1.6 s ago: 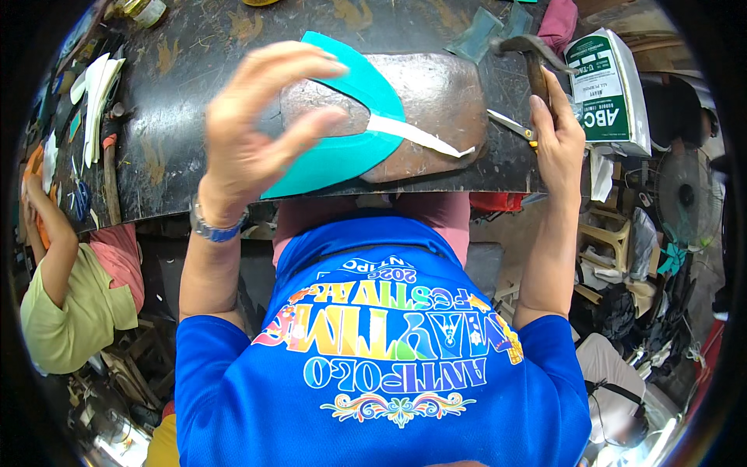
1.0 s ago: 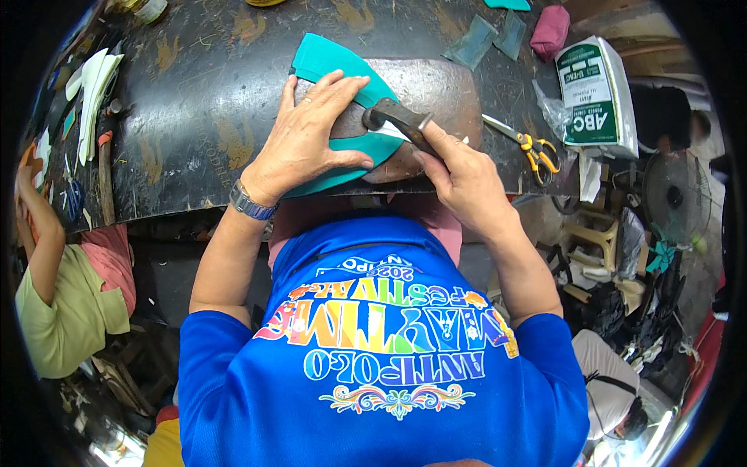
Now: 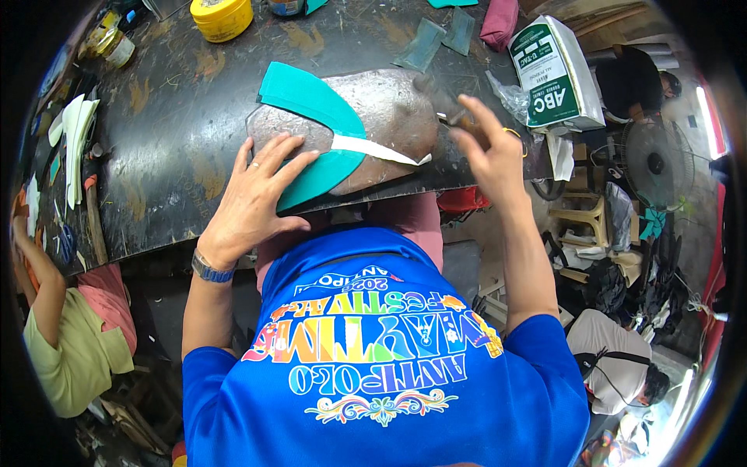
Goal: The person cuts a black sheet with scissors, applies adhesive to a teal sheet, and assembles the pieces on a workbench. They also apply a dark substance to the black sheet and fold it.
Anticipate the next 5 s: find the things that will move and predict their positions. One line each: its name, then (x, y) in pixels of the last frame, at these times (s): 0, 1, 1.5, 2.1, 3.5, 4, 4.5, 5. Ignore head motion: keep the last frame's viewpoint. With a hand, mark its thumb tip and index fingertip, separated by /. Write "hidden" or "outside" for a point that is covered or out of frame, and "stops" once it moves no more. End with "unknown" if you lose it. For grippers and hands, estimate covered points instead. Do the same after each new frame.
black and teal V-shaped shoe upper: (345, 126) (358, 120) (359, 125) (360, 138) (349, 144) stops
wooden-handled hammer: (458, 114) (468, 91) stops
yellow and black scissors: (445, 119) (490, 149) (491, 192) (410, 189) (397, 169) (393, 161) stops
white tape strip: (379, 151) (406, 108) (406, 109) (388, 98) hidden hidden hidden hidden
left hand: (298, 219)/(313, 155) (327, 68)/(307, 60) (359, 158)/(345, 119) (354, 119)/(341, 96) (347, 123)/(350, 120) (344, 123)/(347, 117) (343, 122)/(340, 121) (341, 131)/(340, 129)
right hand: (456, 137)/(464, 105) (510, 182)/(511, 153) (484, 229)/(487, 183) (425, 212)/(405, 189) (417, 199)/(393, 168) (409, 187)/(387, 157) (397, 196)/(384, 163) (396, 196)/(384, 161)

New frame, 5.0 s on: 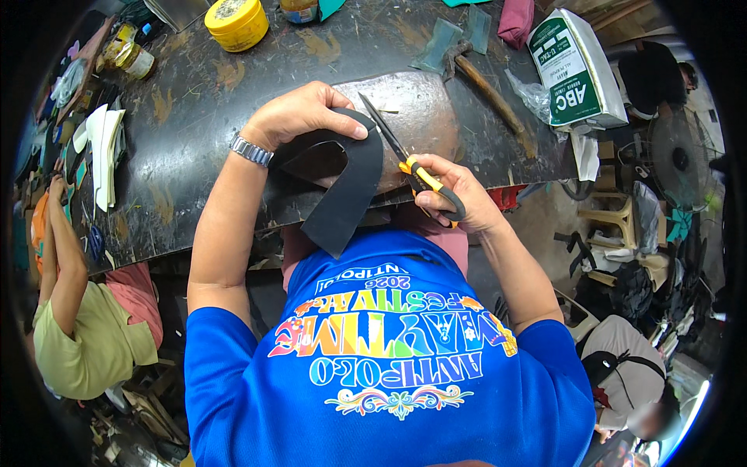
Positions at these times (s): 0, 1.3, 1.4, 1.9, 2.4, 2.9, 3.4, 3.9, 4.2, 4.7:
black and teal V-shaped shoe upper: (365, 151) (344, 110) (344, 111) (344, 116) (341, 112) (341, 116) (343, 117) stops
yellow and black scissors: (411, 165) (404, 195) (402, 199) (401, 200) stops
left hand: (360, 136)/(360, 134) (349, 130)/(348, 101) (349, 130)/(347, 103) (348, 131)/(347, 107) (345, 125)/(343, 105) (349, 129)/(342, 108) (351, 130)/(344, 111) (348, 130)/(343, 109) (351, 129)/(346, 108) (353, 125)/(349, 110)
right hand: (416, 199)/(405, 164) (431, 234)/(399, 192) (429, 236)/(399, 196) (419, 233)/(398, 200) (410, 235)/(395, 200) (398, 236)/(388, 195) (391, 240)/(387, 197) (399, 237)/(392, 196) stops

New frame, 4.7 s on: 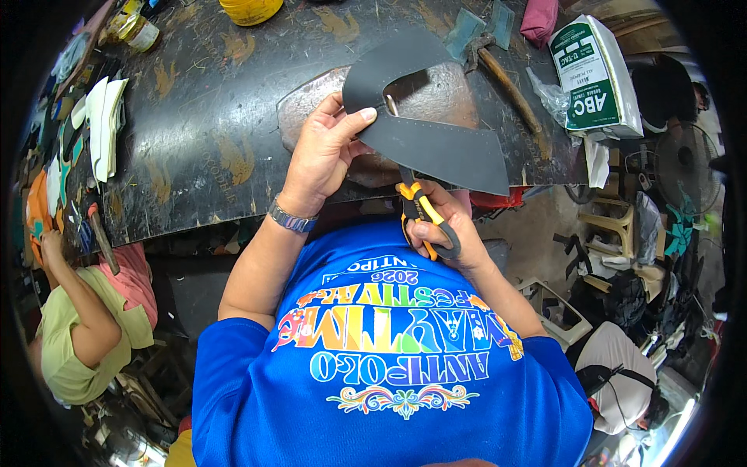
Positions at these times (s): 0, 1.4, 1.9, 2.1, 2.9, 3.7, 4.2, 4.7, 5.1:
black and teal V-shaped shoe upper: (364, 97) (365, 100) (364, 100) (310, 106) (234, 63) (234, 76) stops
black and teal V-shaped shoe upper: outside outside outside outside outside outside outside outside (439, 32)
yellow and black scissors: (411, 190) (410, 193) (413, 192) (477, 165) hidden (513, 132) stops
white tape strip: hidden hidden hidden (374, 78) (374, 78) (397, 109) (415, 109) (457, 145) (487, 155)
left hand: (369, 109)/(365, 93) (371, 113)/(367, 93) (373, 114)/(367, 93) (282, 98)/(275, 72) (244, 76)/(217, 54) (375, 97)/(381, 96) (403, 107)/(405, 114) outside (379, 23)/(401, 17)
right hand: (406, 228)/(403, 186) (406, 230)/(405, 187) (406, 229)/(408, 190) (467, 197)/(486, 152) (452, 89)/(445, 60) (411, 109)/(402, 89) (427, 110)/(426, 97) (463, 133)/(467, 121) (492, 141)/(490, 135)

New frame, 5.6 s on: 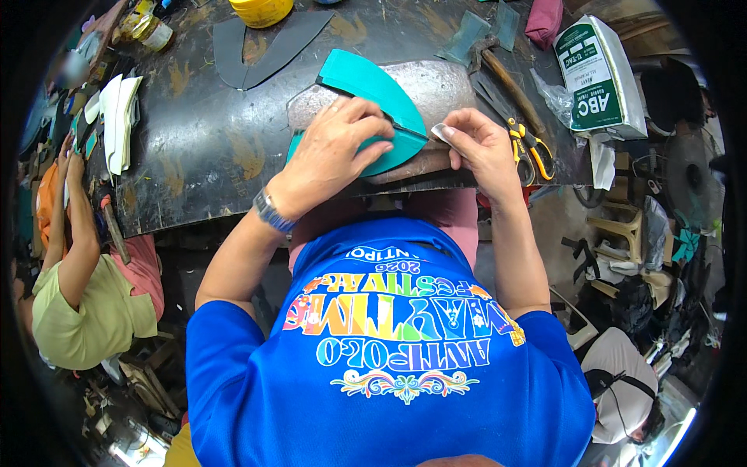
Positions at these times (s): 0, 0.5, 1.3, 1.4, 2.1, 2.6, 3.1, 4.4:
black and teal V-shaped shoe upper: (400, 117) (412, 121) (401, 106) (400, 105) (398, 102) (397, 102) (401, 110) (413, 124)
white tape strip: (441, 132) (446, 134) (411, 138) (411, 138) (410, 135) (408, 136) (406, 138) (421, 141)
left hand: (381, 147)/(382, 135) (395, 145)/(399, 119) (404, 162)/(406, 114) (404, 162)/(406, 114) (406, 162)/(406, 112) (406, 163)/(407, 114) (400, 164)/(404, 126) (392, 162)/(404, 133)
right hand: (446, 129)/(443, 126) (449, 132)/(446, 129) (414, 133)/(415, 134) (414, 132)/(415, 132) (417, 129)/(417, 129) (414, 134)/(417, 133) (416, 134)/(423, 101) (436, 148)/(435, 124)

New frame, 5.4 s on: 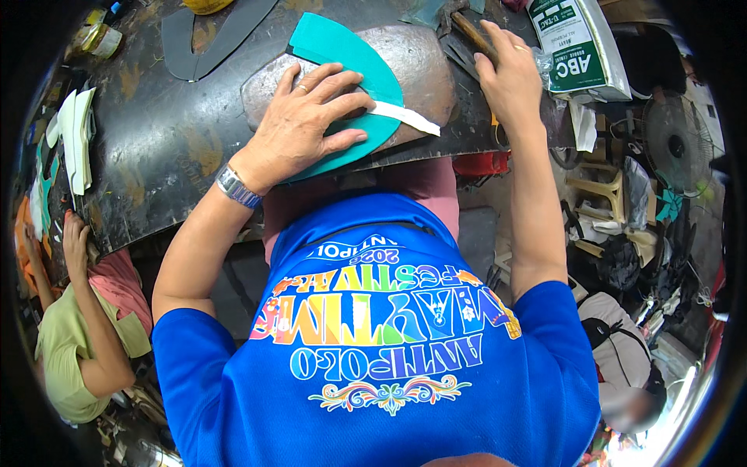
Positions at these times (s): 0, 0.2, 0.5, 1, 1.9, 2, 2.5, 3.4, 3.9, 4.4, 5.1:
black and teal V-shaped shoe upper: (385, 93) (384, 90) (382, 90) (383, 91) (384, 93) (380, 81) (383, 90) (367, 91) (361, 89) (358, 84) (338, 88)
wooden-handled hammer: (476, 39) (472, 30) (451, 97) (457, 108) (415, 96) (409, 118) (465, 114) (428, 84) (429, 98) stops
yellow and black scissors: (493, 112) (493, 112) (493, 112) (493, 112) (493, 112) (493, 112) (493, 112) (493, 112) (494, 96) (513, 83) (457, 134)
white tape strip: (405, 116) (402, 118) (393, 121) (393, 121) (393, 121) (393, 121) (393, 121) (393, 121) (393, 121) (382, 119) (378, 78)
left hand: (356, 136)/(366, 102) (358, 136)/(365, 99) (356, 135)/(364, 69) (358, 135)/(366, 51) (361, 140)/(361, 53) (359, 138)/(361, 51) (359, 140)/(364, 60) (339, 173)/(346, 148) (297, 176)/(309, 135) (261, 130)/(291, 109) (314, 31)/(306, 18)
right hand: (479, 57)/(482, 30) (476, 41)/(474, 15) (454, 112)/(454, 69) (446, 137)/(444, 96) (416, 116)/(416, 89) (417, 125)/(418, 98) (442, 142)/(444, 105) (430, 107)/(427, 77) (508, 121)/(509, 91) (513, 116)/(520, 82) (477, 172)/(441, 131)

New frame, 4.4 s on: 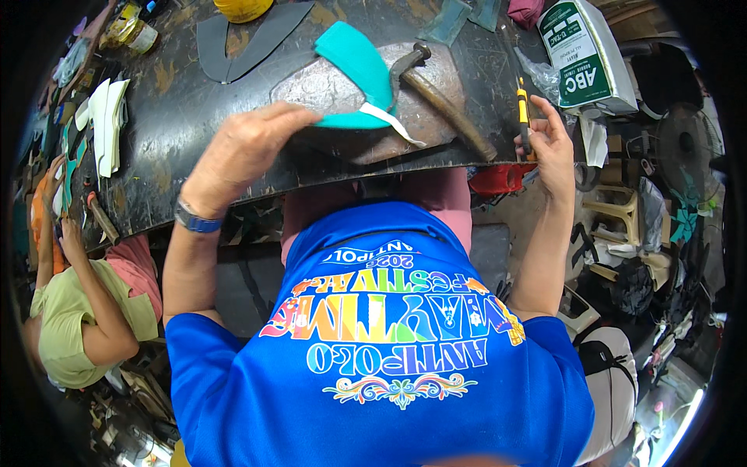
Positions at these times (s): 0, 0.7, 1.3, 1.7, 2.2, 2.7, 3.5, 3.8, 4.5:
black and teal V-shaped shoe upper: (375, 93) (358, 98) (372, 95) (379, 105) (378, 110) (325, 107) (307, 112) (314, 117) (395, 125)
wooden-handled hammer: (439, 105) (439, 105) (439, 105) (439, 105) (439, 105) (439, 105) (424, 79) (518, 83) (507, 81)
yellow and black scissors: (522, 98) (464, 142) (425, 173) (415, 156) (414, 162) (508, 125) (509, 115) stops
white tape strip: (392, 121) (393, 90) (408, 82) (418, 91) (398, 102) (398, 102) (398, 102) (398, 102) (520, 64)
left hand: (286, 130)/(313, 114) (337, 45)/(330, 33) (362, 118)/(353, 101) (376, 134)/(361, 108) (374, 138)/(359, 111) (319, 135)/(305, 109) (298, 147)/(285, 119) (303, 148)/(292, 121) (358, 136)/(376, 112)
right hand: (522, 130)/(529, 97) (481, 176)/(451, 141) (444, 207)/(422, 171) (427, 189)/(414, 156) (426, 195)/(412, 163) (505, 156)/(520, 122) (461, 125)/(451, 88) (524, 114)/(528, 83) (525, 71)/(521, 35)

